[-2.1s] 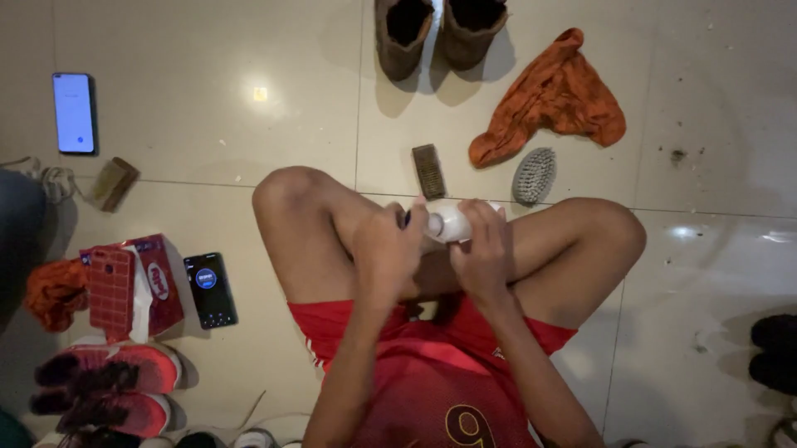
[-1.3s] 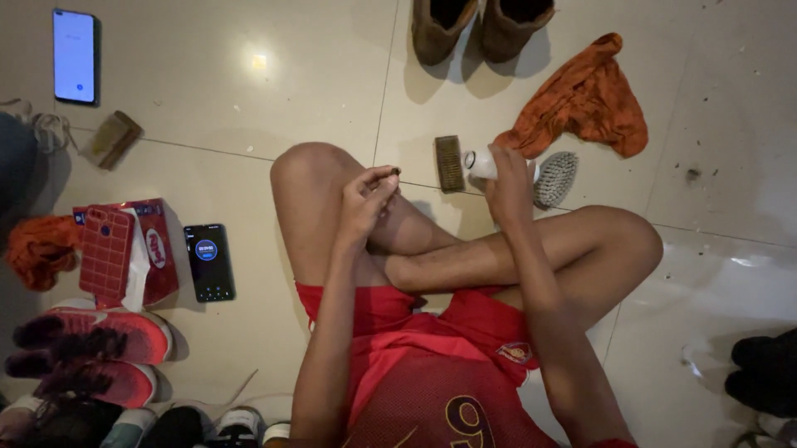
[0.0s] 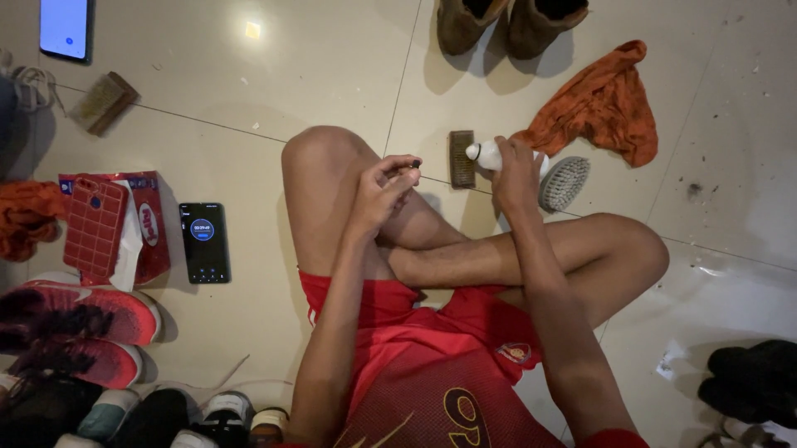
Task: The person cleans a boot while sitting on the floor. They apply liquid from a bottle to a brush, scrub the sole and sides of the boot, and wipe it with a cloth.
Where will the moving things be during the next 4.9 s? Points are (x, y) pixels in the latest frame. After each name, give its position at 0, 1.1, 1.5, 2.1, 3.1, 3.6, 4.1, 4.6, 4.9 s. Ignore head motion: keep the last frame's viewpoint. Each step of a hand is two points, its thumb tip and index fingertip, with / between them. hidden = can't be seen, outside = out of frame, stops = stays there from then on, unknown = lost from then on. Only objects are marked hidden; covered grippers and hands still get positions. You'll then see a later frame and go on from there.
white plastic bottle: (502, 157) (499, 157) (498, 177) (504, 220) (625, 394) (693, 340) (618, 335) stops
black bottle cap: (415, 163) (415, 163) (439, 180) (493, 215) (662, 372) (702, 347) (628, 354) (641, 354) (641, 354)
brown ankle boot: (467, 22) (467, 22) (467, 22) (467, 22) (467, 22) (467, 22) (467, 22) outside outside
left hand: (418, 172)/(418, 161) (419, 174)/(418, 160) (444, 192)/(443, 168) (499, 226)/(501, 203) outside/(771, 390) (543, 161)/(538, 133) (521, 167)/(527, 150) (463, 34)/(456, 16) (388, 25)/(381, 1)
right hand: (500, 170)/(499, 136) (499, 169)/(500, 139) (485, 190)/(501, 159) (495, 238)/(501, 200) (615, 378)/(584, 334) (660, 333)/(705, 337) (597, 335)/(636, 351) (501, 229)/(525, 205) (444, 187)/(493, 158)

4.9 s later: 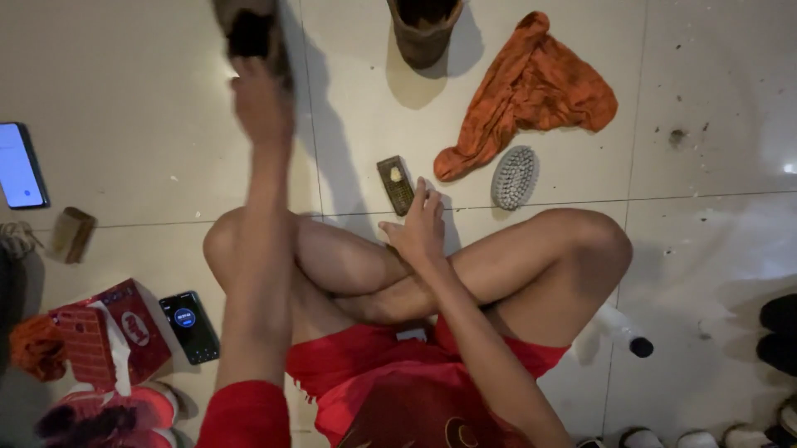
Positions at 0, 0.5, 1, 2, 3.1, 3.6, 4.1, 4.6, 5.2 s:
wooden shoe brush: (396, 184) (406, 188) (393, 191) (453, 225) (442, 150) (422, 150) (411, 167) (428, 142) (421, 139)
brown ankle boot: (253, 35) (218, 62) (218, 62) (218, 62) (218, 62) (218, 62) (218, 62) (218, 62) hidden
brown ankle boot: (423, 30) (423, 30) (409, 23) (363, 178) (387, 168) (385, 165) (385, 162) stops
left hand: (276, 85)/(258, 67) (366, 39)/(356, 5) (420, 70)/(414, 76) (321, 156)/(313, 182) (337, 143)/(337, 167) (336, 142)/(333, 167) (337, 141)/(335, 167) stops
right hand: (379, 223)/(423, 178) (399, 213)/(421, 196) (401, 210)/(409, 203) (430, 257)/(448, 224) (445, 164)/(455, 127) (425, 173)/(420, 124) (404, 187)/(420, 150) (416, 158)/(444, 128) (412, 157)/(435, 125)

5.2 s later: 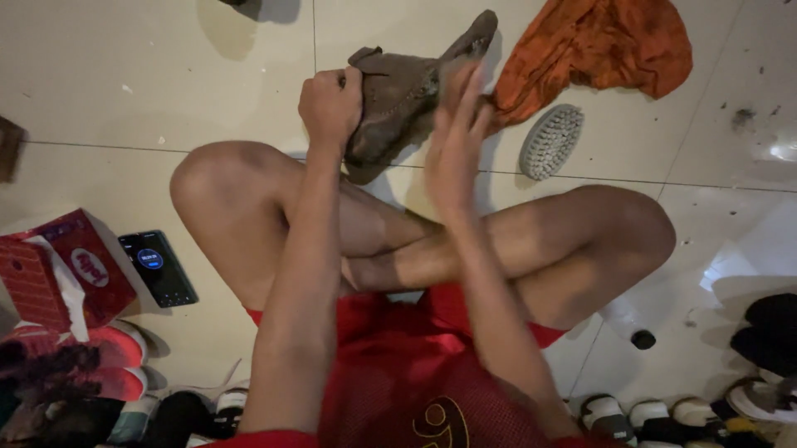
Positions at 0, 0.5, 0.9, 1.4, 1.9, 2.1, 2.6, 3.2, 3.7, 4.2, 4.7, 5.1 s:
wooden shoe brush: (457, 90) (483, 46) (498, 68) (478, 126) (498, 115) (491, 111) (487, 114) (482, 114) (478, 110) (469, 156) (427, 162) (477, 116)
brown ankle boot: (401, 102) (407, 103) (418, 101) (426, 102) (418, 98) (405, 98) (411, 99) (410, 98) (407, 101) (402, 162) (403, 153) (405, 136)
left hand: (350, 67)/(346, 106) (349, 71)/(343, 106) (355, 78)/(350, 108) (363, 83)/(361, 99) (358, 61)/(348, 92) (369, 79)/(347, 74) (379, 122)/(361, 83) (379, 113)/(356, 83) (377, 105)/(347, 94) (378, 139)/(383, 131) (377, 119)/(374, 129) (377, 103)/(378, 106)
right hand: (442, 111)/(481, 74) (476, 72)/(507, 25) (501, 95)/(518, 40) (466, 147)/(457, 127) (487, 128)/(521, 90) (483, 123)/(512, 85) (480, 129)/(508, 85) (477, 129)/(507, 85) (471, 130)/(502, 87) (461, 178)/(490, 131) (420, 181)/(438, 140) (464, 135)/(498, 95)

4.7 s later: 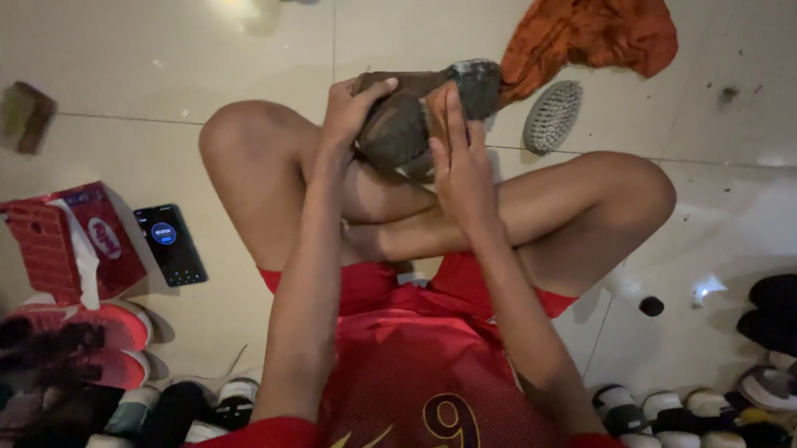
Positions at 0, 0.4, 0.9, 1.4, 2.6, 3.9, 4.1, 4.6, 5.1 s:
wooden shoe brush: (441, 117) (485, 80) (494, 66) (486, 46) (484, 86) (461, 106) (455, 55) (472, 70) (472, 95)
brown ankle boot: (417, 115) (418, 104) (416, 90) (424, 80) (417, 83) (420, 79) stops
left hand: (395, 80)/(391, 92) (394, 70)/(393, 77) (386, 58)/(386, 62) (395, 50)/(392, 72) (396, 128)/(369, 59) (389, 110)/(370, 62) (387, 115)/(368, 62) stops
right hand: (434, 139)/(452, 93) (473, 102)/(504, 58) (476, 99)/(519, 42) (471, 70)/(502, 26) (474, 98)/(498, 64) (442, 125)/(467, 92) (445, 75)/(463, 39) (461, 89)/(478, 55) (458, 108)/(480, 78)

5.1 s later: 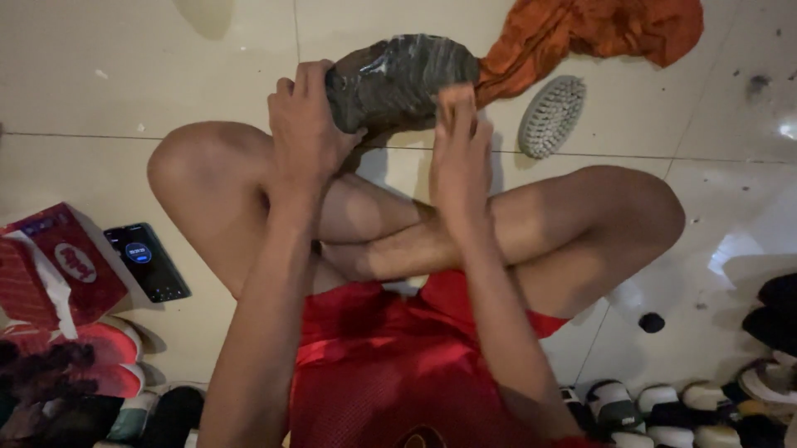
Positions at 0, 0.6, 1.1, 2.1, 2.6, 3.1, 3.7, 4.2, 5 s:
wooden shoe brush: (456, 111) (423, 148) (537, 44) (418, 96) (411, 91) (406, 91) (401, 88) (404, 89) (417, 37)
brown ankle boot: (395, 86) (348, 100) (288, 48) (332, 53) stops
orange cloth: (590, 30) (590, 30) (613, 9) (578, 3) stops
left hand: (365, 132)/(333, 69) (318, 136)/(290, 58) (252, 103)/(211, 9) (295, 95)/(261, 10) stops
right hand: (441, 126)/(465, 91) (414, 156)/(441, 127) (523, 65)/(528, 33) (411, 106)/(428, 72) (407, 102)/(423, 64) (401, 102)/(420, 60) (392, 100)/(405, 61) (400, 97)/(420, 61) (415, 55)/(429, 16)

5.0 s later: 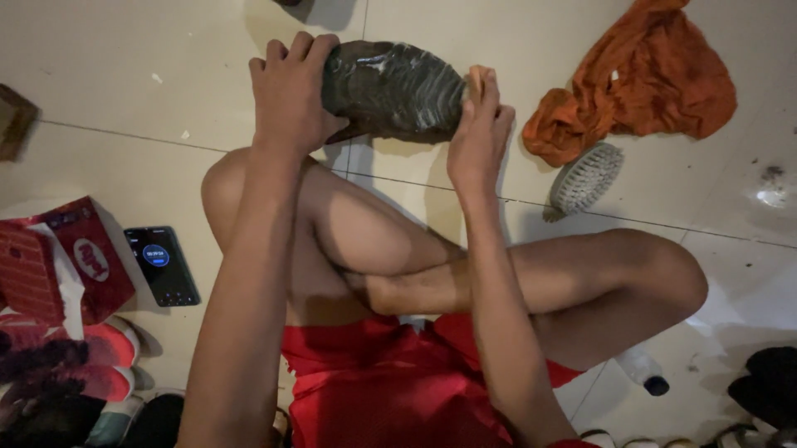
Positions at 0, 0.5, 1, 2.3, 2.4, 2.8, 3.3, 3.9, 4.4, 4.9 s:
wooden shoe brush: (476, 91) (475, 79) (471, 81) (447, 137) (450, 110) (447, 141) (450, 133) (452, 144) (459, 132) (465, 118)
right hand: (471, 107)/(491, 74) (471, 97)/(491, 64) (467, 100)/(488, 66) (434, 155)/(460, 118) (439, 135)/(461, 96) (431, 159)/(456, 122) (440, 154)/(455, 117) (439, 160)/(460, 125) (445, 145)/(474, 111) (451, 137)/(472, 104)

